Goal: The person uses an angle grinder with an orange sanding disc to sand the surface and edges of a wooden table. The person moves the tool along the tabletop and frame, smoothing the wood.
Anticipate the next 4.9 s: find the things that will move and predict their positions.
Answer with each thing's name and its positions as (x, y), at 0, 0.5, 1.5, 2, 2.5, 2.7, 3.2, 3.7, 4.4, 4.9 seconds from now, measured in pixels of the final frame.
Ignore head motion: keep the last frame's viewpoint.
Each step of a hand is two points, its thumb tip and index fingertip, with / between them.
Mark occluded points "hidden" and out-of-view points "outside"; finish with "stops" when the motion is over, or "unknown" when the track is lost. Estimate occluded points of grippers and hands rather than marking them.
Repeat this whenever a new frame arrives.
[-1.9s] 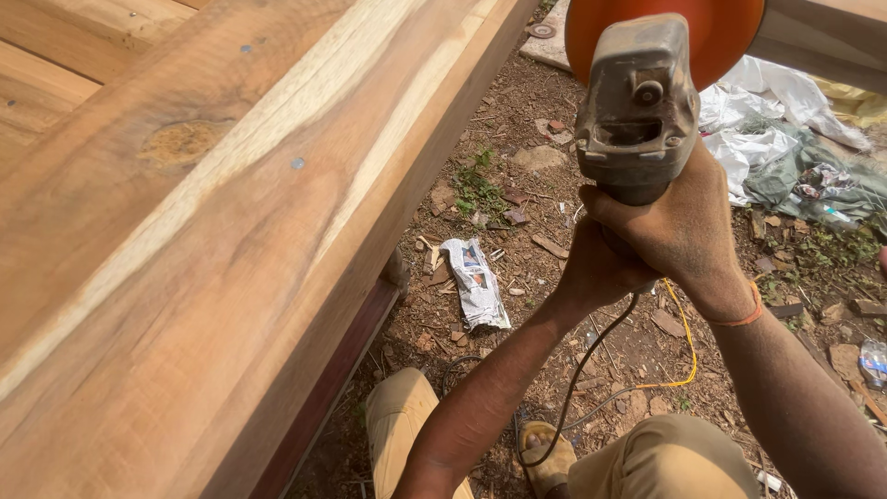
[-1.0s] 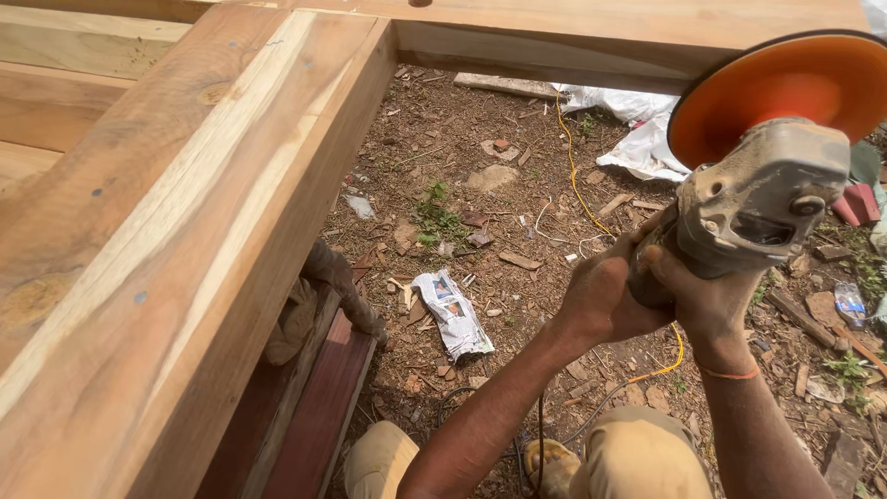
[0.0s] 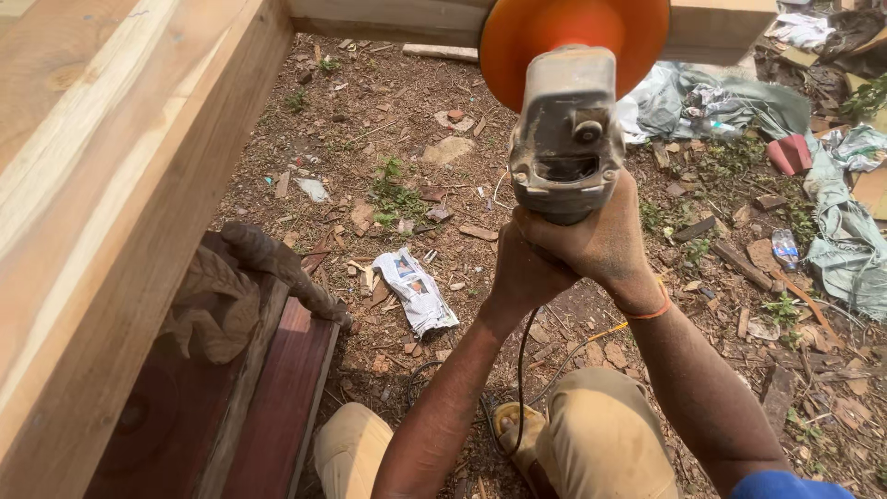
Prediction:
angle grinder with orange sanding disc: (567, 136) (693, 176) hidden hidden hidden hidden hidden hidden hidden outside
left hand: (601, 256)/(563, 180) (649, 265)/(622, 198) unknown
right hand: (523, 220)/(534, 178) (600, 239)/(604, 210) unknown

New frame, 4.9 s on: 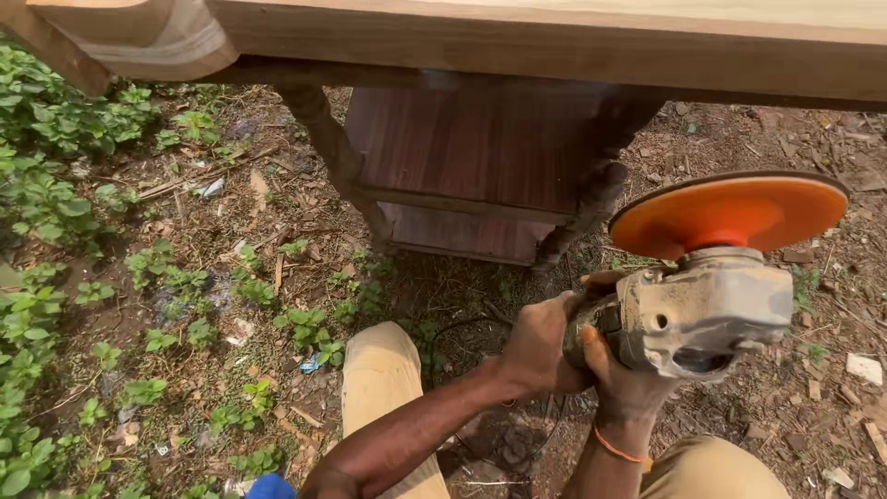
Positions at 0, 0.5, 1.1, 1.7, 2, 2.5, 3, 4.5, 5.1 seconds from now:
angle grinder with orange sanding disc: (693, 312) (668, 435) (721, 484) (530, 303) (479, 232) (531, 216) (453, 187) (659, 214) (696, 212)
light wooden slatted table panel: (485, 35) (470, 5) (474, 34) outside stops
left hand: (599, 355)/(594, 289) (82, 47)/outside (27, 35)/(42, 26) (470, 411)/(445, 329) (473, 342)/(443, 295) (501, 320)/(476, 275) (473, 316)/(429, 236) (591, 317)/(589, 293) (710, 313)/(707, 258)
right hand: (582, 321)/(629, 286) (615, 421)/(649, 376) (623, 473)/(681, 425) (441, 350)/(484, 313) (379, 302)/(405, 274) (417, 272)/(448, 247) (366, 260)/(393, 233) (568, 262)/(606, 233) (646, 274)/(700, 217)

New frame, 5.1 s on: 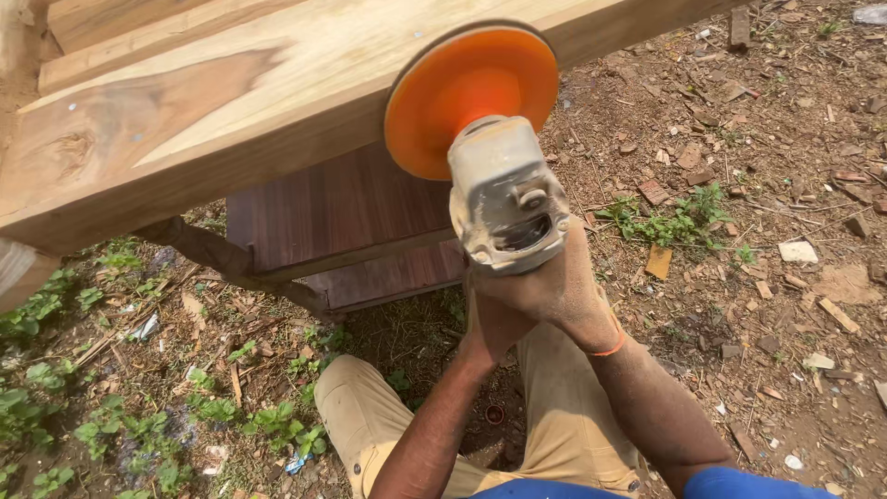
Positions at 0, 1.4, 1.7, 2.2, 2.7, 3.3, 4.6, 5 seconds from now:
angle grinder with orange sanding disc: (504, 194) (756, 116) outside outside outside outside (724, 114) outside
left hand: (566, 274)/(539, 228) (739, 221)/(720, 167) (835, 188)/(798, 105) outside outside/(886, 74) (862, 172)/(828, 101) (755, 227)/(728, 153) (815, 202)/(777, 127)
right hand: (480, 264)/(501, 198) (718, 176)/(747, 116) (829, 128)/(867, 69) outside outside outside (690, 190)/(711, 126) (865, 115)/(877, 59)

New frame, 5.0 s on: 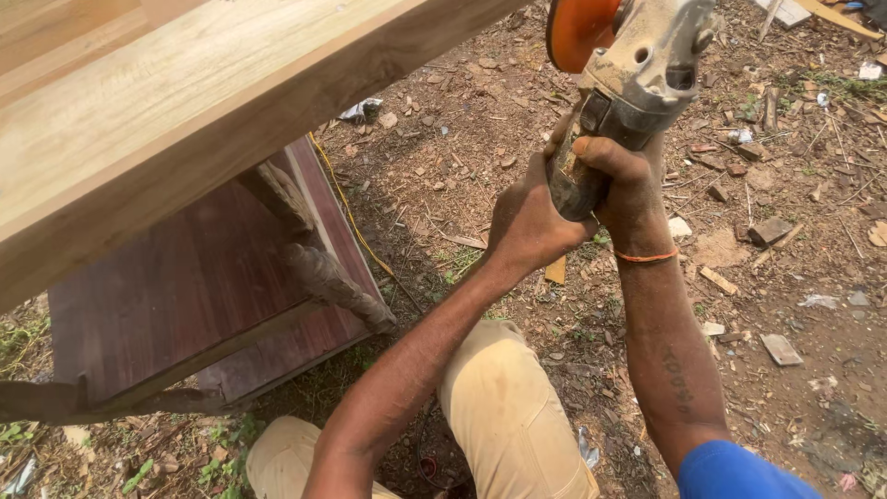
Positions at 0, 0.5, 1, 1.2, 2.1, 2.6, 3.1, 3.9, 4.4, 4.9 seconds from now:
angle grinder with orange sanding disc: (638, 72) (611, 90) (586, 79) (697, 26) (453, 133) (399, 224) (397, 201) (387, 149) (149, 295) (362, 229)
left hand: (594, 224)/(549, 157) (593, 223)/(544, 161) (612, 205)/(575, 144) (652, 173)/(607, 116) (487, 272)/(422, 201) (464, 314)/(426, 255) (476, 312)/(418, 236) (436, 305)/(383, 220) (334, 375)/(281, 314) (413, 355)/(352, 268)
right hand: (575, 152)/(584, 94) (559, 174)/(575, 112) (554, 165)/(570, 98) (646, 100)/(646, 49) (389, 244)/(404, 165) (367, 310)/(375, 249) (384, 299)/(387, 243) (317, 266)/(335, 188) (122, 433)/(114, 351) (306, 337)/(323, 270)

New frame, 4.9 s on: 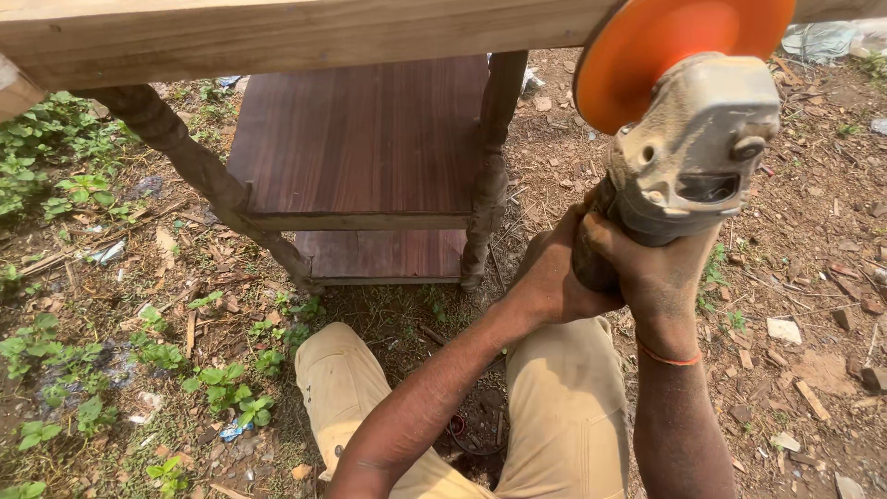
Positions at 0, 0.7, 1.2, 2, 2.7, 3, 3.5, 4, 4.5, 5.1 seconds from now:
angle grinder with orange sanding disc: (689, 150) (443, 105) (322, 128) (316, 144) (329, 245) (262, 245) (175, 199) (221, 184) (200, 195) (246, 251)
left hand: (633, 293)/(604, 190) (485, 287)/(447, 178) (412, 304)/(389, 208) (415, 304)/(399, 224) (340, 359)/(300, 275) (303, 370)/(262, 293) (292, 345)/(264, 262) (298, 346)/(271, 253) (303, 344)/(287, 267) (317, 370)/(305, 304)
right hand: (587, 222)/(634, 169) (338, 221)/(364, 154) (201, 238)/(228, 182) (216, 256)/(235, 219) (246, 325)/(269, 255) (171, 347)/(192, 285) (55, 319)/(90, 261) (114, 294)/(149, 256) (66, 306)/(96, 260) (139, 337)/(166, 299)

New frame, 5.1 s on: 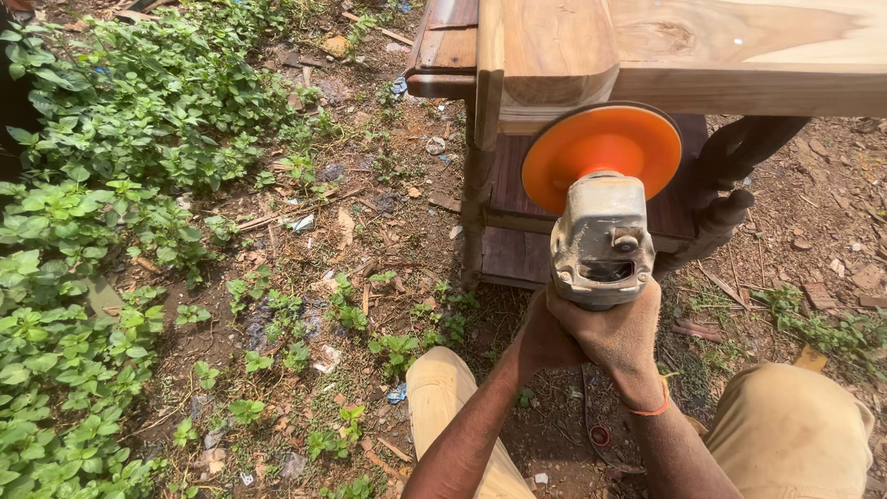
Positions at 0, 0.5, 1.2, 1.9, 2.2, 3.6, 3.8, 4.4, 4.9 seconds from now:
angle grinder with orange sanding disc: (604, 238) (605, 212) (595, 244) (561, 244) (545, 252) (816, 401) outside outside outside
left hand: (617, 345)/(607, 289) (616, 325)/(605, 264) (591, 346)/(576, 277) (570, 349)/(551, 281) (564, 370)/(543, 286) (753, 450)/(710, 409) outside/(858, 415) unknown
right hand: (550, 289)/(568, 265) (546, 270)/(569, 242) (520, 304)/(558, 260) (486, 305)/(509, 272) (482, 309)/(507, 279) (747, 391)/(768, 327) outside unknown

